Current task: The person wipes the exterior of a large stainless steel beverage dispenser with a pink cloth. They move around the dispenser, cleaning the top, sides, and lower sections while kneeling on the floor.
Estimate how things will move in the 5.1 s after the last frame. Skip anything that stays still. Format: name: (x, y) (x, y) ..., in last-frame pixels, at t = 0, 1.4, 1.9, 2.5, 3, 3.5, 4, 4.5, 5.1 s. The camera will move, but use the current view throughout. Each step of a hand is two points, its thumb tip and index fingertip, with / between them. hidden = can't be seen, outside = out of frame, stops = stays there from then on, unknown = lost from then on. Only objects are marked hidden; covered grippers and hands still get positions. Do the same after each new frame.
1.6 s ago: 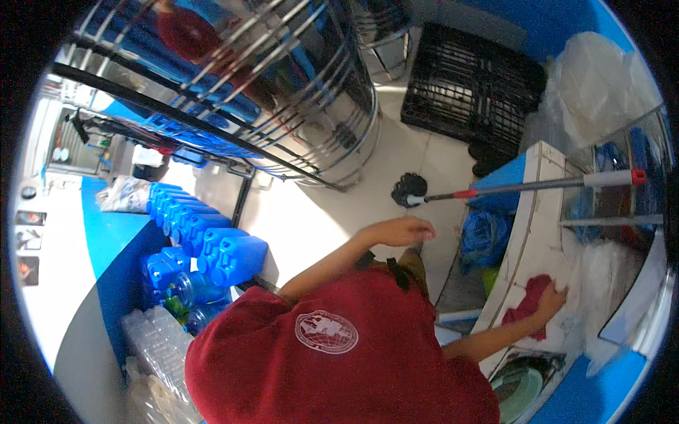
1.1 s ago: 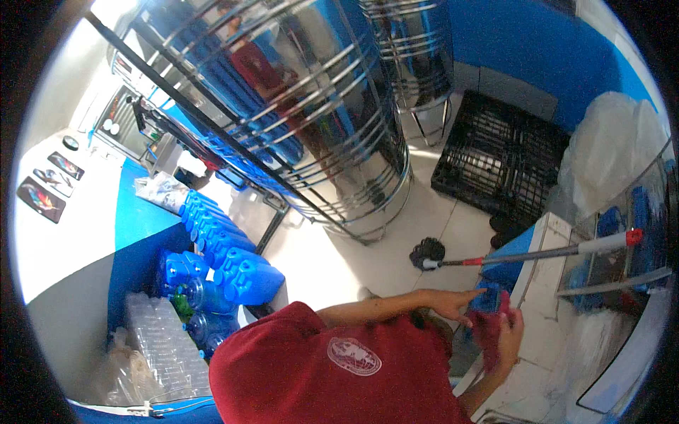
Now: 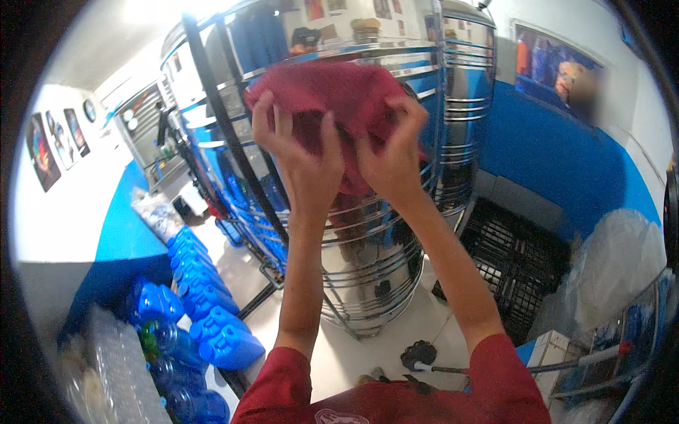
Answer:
pink cloth: (334, 111) (353, 9) (391, 105) (350, 11) (362, 4) (371, 12) (361, 2) (374, 43) (393, 188)
left hand: (321, 119)/(270, 94) outside (366, 96)/(351, 64) outside outside outside outside outside (396, 183)/(397, 164)
right hand: (361, 131)/(392, 97) outside (410, 95)/(414, 73) outside outside outside outside (394, 5)/(393, 2) (411, 195)/(409, 171)

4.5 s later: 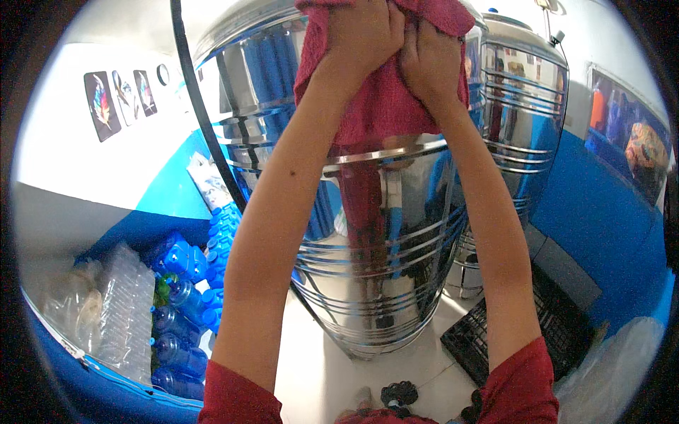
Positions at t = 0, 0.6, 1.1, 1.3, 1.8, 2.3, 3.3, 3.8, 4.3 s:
pink cloth: (384, 74) (401, 237) (406, 85) (414, 68) (444, 61) (373, 105) (360, 253) (363, 238) (366, 223)
left hand: (388, 7)/outside (410, 232)/(417, 210) (411, 66)/(407, 59) outside (472, 20)/(474, 30) (347, 40)/(336, 32) (334, 261)/(339, 238) unknown
right hand: (407, 25)/(411, 22) (416, 251)/(420, 224) (424, 55)/(428, 43) outside (457, 15)/(461, 12) (406, 9)/outside (394, 274)/(389, 259) unknown

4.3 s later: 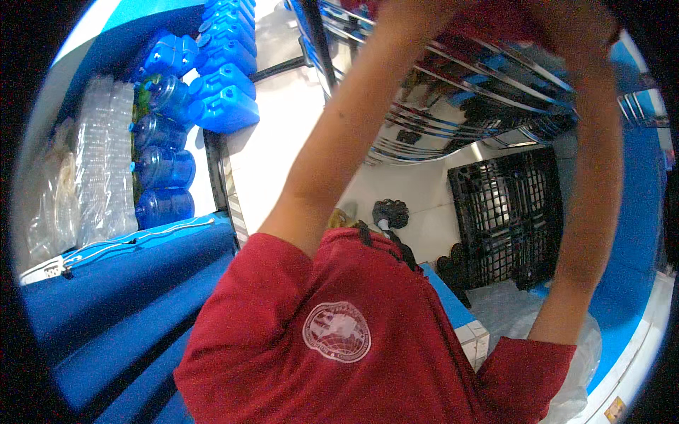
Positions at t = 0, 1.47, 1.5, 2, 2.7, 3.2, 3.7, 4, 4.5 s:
pink cloth: (488, 19) (364, 127) (364, 132) (310, 88) (324, 78) (349, 185) (370, 234) (354, 210) (300, 151)
left hand: outside (391, 134)/(387, 120) (384, 141)/(378, 127) (343, 94)/(344, 92) (328, 77)/(335, 81) (351, 184)/(354, 185) (362, 223)/(368, 224) (344, 196)/(356, 202) (294, 148)/(305, 149)

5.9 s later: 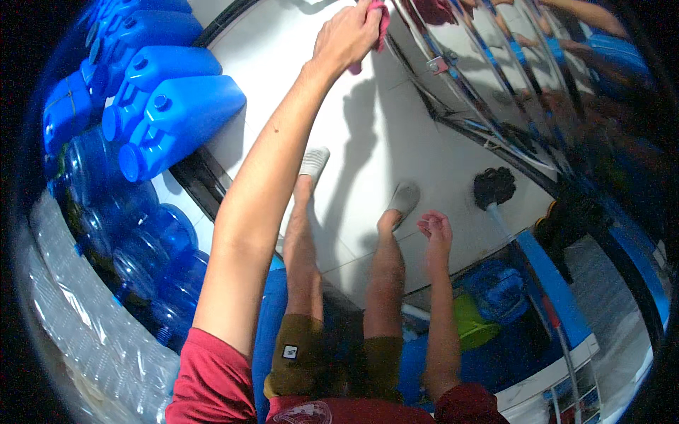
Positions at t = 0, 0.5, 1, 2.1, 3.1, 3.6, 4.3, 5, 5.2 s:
pink cloth: (376, 26) (375, 38) (416, 101) (465, 117) (459, 120) (471, 120) (465, 176) (501, 165) (491, 152)
left hand: (374, 11)/(373, 9) outside (422, 97)/(426, 88) (456, 129)/(475, 108) (459, 147)/(472, 134) (463, 138)/(482, 119) (481, 181)/(497, 171) (481, 179)/(501, 158) (476, 169)/(489, 147)
right hand: (433, 217)/(429, 211) (406, 136)/(407, 128) (423, 115)/(429, 95) (458, 136)/(462, 124) (470, 143)/(478, 134) (461, 144)/(487, 140) (505, 182)/(496, 161) (502, 167)/(527, 169) (499, 153)/(522, 150)

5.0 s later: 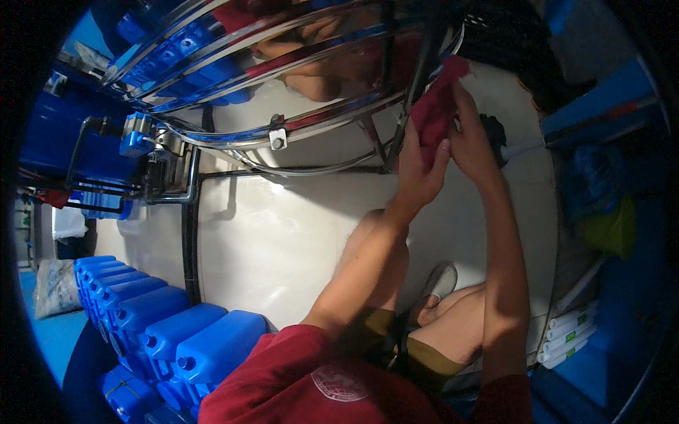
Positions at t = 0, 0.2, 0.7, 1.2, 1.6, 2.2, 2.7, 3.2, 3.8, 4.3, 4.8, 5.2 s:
pink cloth: (436, 111) (419, 120) (421, 106) (450, 74) (433, 97) (448, 111) (446, 95) (486, 126) (369, 144) (360, 130) (378, 145) (378, 144)
left hand: (444, 145)/(424, 108) (432, 146)/(410, 119) (427, 144)/(414, 115) (458, 146)/(429, 107) (447, 133)/(429, 115) (434, 134)/(434, 128) (443, 143)/(448, 145) (447, 160)/(454, 165) (329, 151)/(330, 133) (350, 136)/(349, 123) (372, 152)/(368, 134) (370, 151)/(365, 134)
right hand: (442, 113)/(450, 81) (424, 110)/(427, 80) (430, 118)/(434, 92) (454, 62)/(461, 45) (443, 89)/(449, 70) (460, 72)/(466, 50) (469, 75)/(464, 52) (513, 99)/(522, 91) (372, 158)/(381, 132) (358, 138)/(361, 121) (365, 148)/(362, 138) (361, 152)/(361, 139)

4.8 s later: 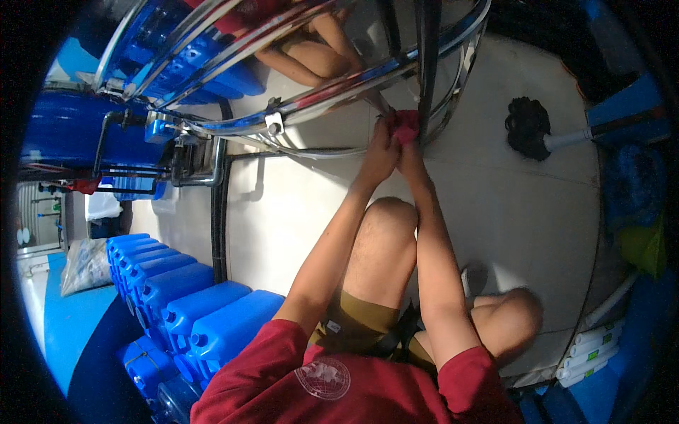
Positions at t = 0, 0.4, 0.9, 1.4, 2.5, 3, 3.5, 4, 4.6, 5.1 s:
pink cloth: (404, 126) (403, 125) (384, 116) (398, 124) (427, 123) (468, 42) (442, 21) (463, 48) (456, 63) (452, 80)
left hand: (397, 135)/(392, 114) (393, 133)/(389, 114) (365, 135)/(365, 113) (399, 151)/(395, 136) (411, 154)/(407, 128) (509, 108)/(478, 62) (483, 42)/(468, 32) (484, 45)/(474, 31) (459, 57)/(451, 52) (456, 86)/(441, 78)
right hand: (389, 130)/(387, 119) (384, 134)/(383, 119) (373, 124)/(377, 107) (391, 132)/(392, 115) (499, 90)/(501, 70) outside outside (473, 26)/(467, 25) (462, 47)/(455, 46) (461, 75)/(464, 71)

